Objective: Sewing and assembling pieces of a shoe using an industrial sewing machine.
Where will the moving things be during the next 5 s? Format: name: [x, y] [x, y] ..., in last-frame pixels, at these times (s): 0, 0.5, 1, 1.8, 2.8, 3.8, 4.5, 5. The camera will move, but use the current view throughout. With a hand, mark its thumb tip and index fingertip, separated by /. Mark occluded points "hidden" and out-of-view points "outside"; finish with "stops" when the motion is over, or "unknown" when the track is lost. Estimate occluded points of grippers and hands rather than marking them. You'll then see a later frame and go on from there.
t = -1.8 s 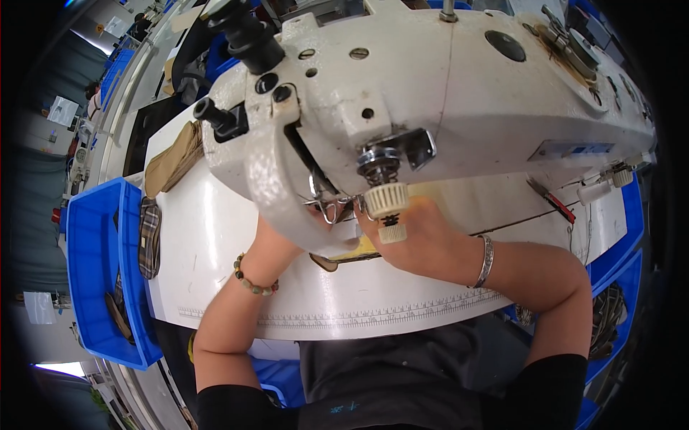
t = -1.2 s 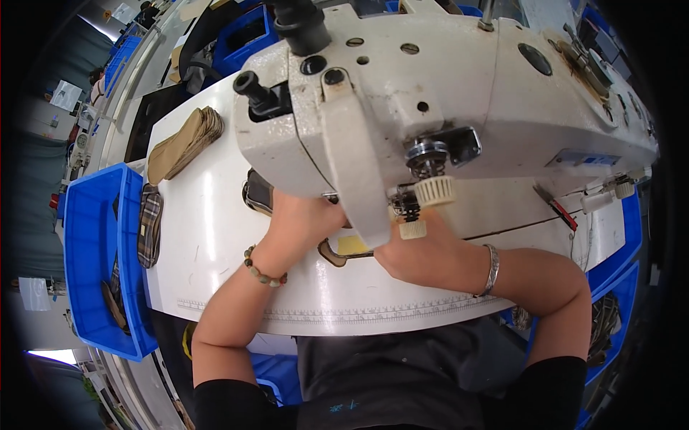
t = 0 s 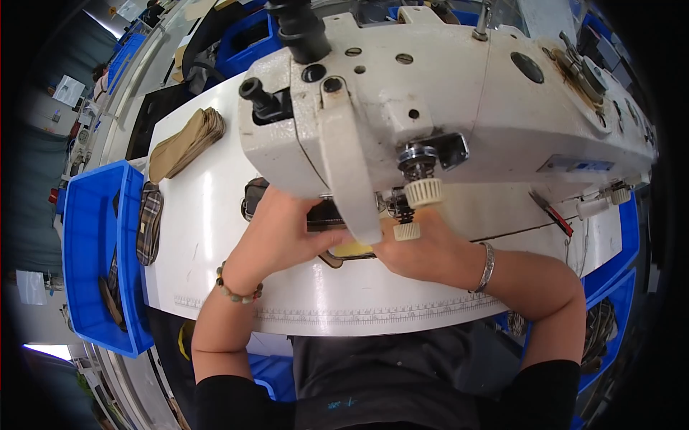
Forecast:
dark fabric shoe upper with tan lining: [299, 210] [294, 209] [300, 217] [298, 216] [297, 212] [297, 224] [310, 245] [315, 249]
left hand: [339, 229]/[345, 199] [321, 217]/[336, 205] [337, 228]/[342, 214] [341, 236]/[357, 214] [339, 225]/[352, 208] [340, 227]/[346, 216] [320, 206]/[340, 198] [345, 229]/[345, 214]
right hand: [378, 238]/[364, 224] [369, 231]/[358, 218] [368, 242]/[368, 235] [375, 260]/[379, 253] [382, 248]/[384, 248] [384, 239]/[364, 222] [378, 251]/[367, 234] [379, 243]/[370, 230]

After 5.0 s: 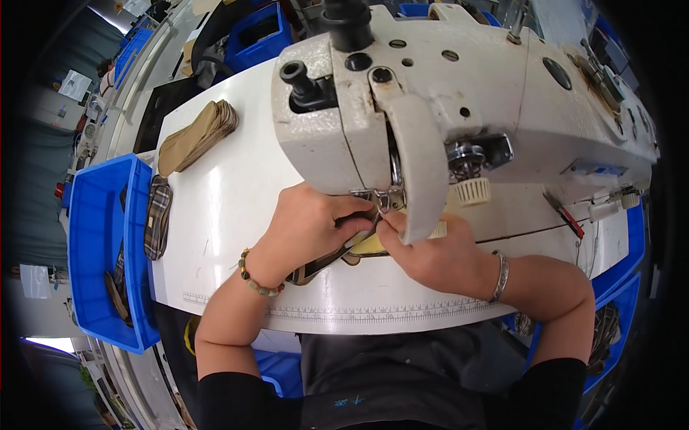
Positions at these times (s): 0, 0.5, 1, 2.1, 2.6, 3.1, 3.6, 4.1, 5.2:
dark fabric shoe upper with tan lining: [332, 245] [339, 234] [337, 241] [339, 261] [349, 265] [365, 265] [363, 258] [362, 255] [361, 246]
left hand: [362, 226]/[362, 210] [347, 199]/[354, 186] [360, 214]/[367, 204] [356, 222]/[358, 215] [360, 226]/[365, 210] [368, 226]/[371, 208] [374, 259]/[343, 261] [359, 251]/[386, 238] [369, 271]/[379, 250]
right hand: [396, 240]/[387, 227] [392, 236]/[385, 229] [394, 236]/[387, 229] [394, 243]/[384, 228] [391, 253]/[392, 248] [393, 260]/[404, 260] [389, 269]/[390, 256] [393, 285]/[396, 267] [395, 316]/[398, 300]

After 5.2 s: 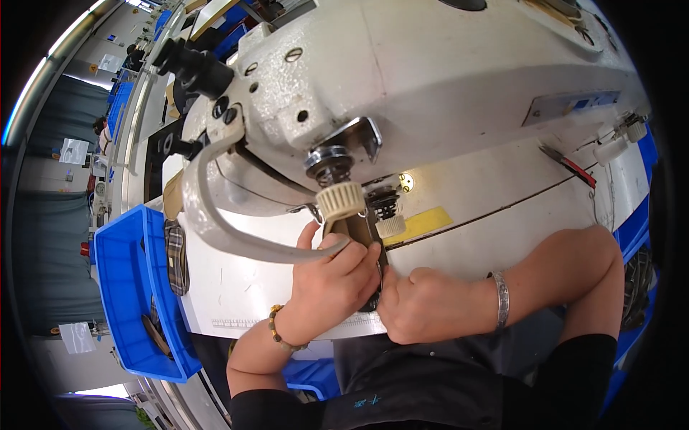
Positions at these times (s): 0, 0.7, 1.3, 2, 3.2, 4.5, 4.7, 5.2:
dark fabric shoe upper with tan lining: [357, 247] [358, 233] [360, 234] [355, 225] [355, 219] [339, 217] [331, 207] [325, 207]
left hand: [371, 270]/[375, 248] [355, 239]/[370, 221] [355, 231]/[368, 218] [347, 247]/[351, 240] [356, 238]/[358, 222] [360, 248]/[368, 228] [361, 236]/[368, 215] [340, 224]/[343, 213]
right hand: [404, 311]/[405, 295] [395, 267]/[400, 254] [402, 260]/[408, 256] [394, 252]/[397, 245] [392, 254]/[399, 252] [397, 254]/[400, 250] [401, 242]/[397, 235] [399, 239]/[405, 236]

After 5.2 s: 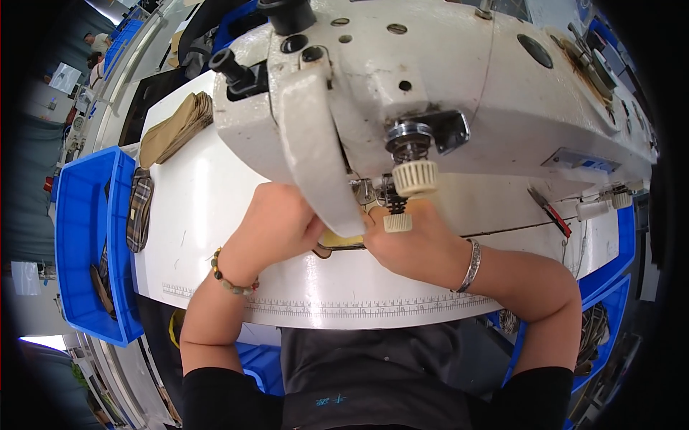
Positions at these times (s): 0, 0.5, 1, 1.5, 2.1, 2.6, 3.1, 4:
dark fabric shoe upper with tan lining: [309, 191] [302, 190] [298, 188] [296, 181] [292, 185] [287, 190] [286, 193] [288, 199]
left hand: [320, 212]/[327, 201] [323, 204]/[334, 201] [326, 211]/[330, 200] [323, 214]/[336, 196] [326, 216]/[339, 201] [330, 215]/[338, 201] [331, 216]/[341, 205] [331, 223]/[347, 203]
right hand: [376, 239]/[382, 238] [379, 241]/[385, 237] [374, 227]/[384, 225] [378, 219]/[381, 209] [370, 221]/[364, 211] [373, 217]/[368, 210] [380, 234]/[385, 233] [378, 246]/[385, 244]

